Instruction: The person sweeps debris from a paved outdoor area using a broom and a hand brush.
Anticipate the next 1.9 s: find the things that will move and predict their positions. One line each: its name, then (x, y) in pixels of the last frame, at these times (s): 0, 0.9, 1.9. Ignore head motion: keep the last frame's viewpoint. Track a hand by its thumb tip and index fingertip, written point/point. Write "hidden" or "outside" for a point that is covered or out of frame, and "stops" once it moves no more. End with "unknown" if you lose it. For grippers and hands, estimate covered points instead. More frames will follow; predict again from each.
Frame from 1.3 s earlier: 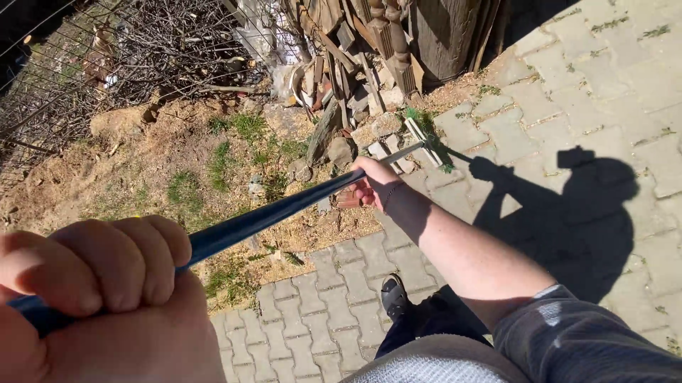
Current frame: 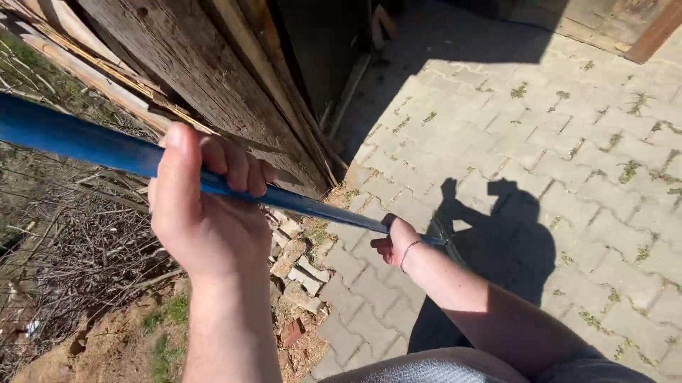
blue-handled broom with green bristles: (314, 210) outside outside
left hand: (190, 136)/(220, 171) (575, 19)/(570, 17) outside
right hand: (384, 223)/(382, 231) outside outside

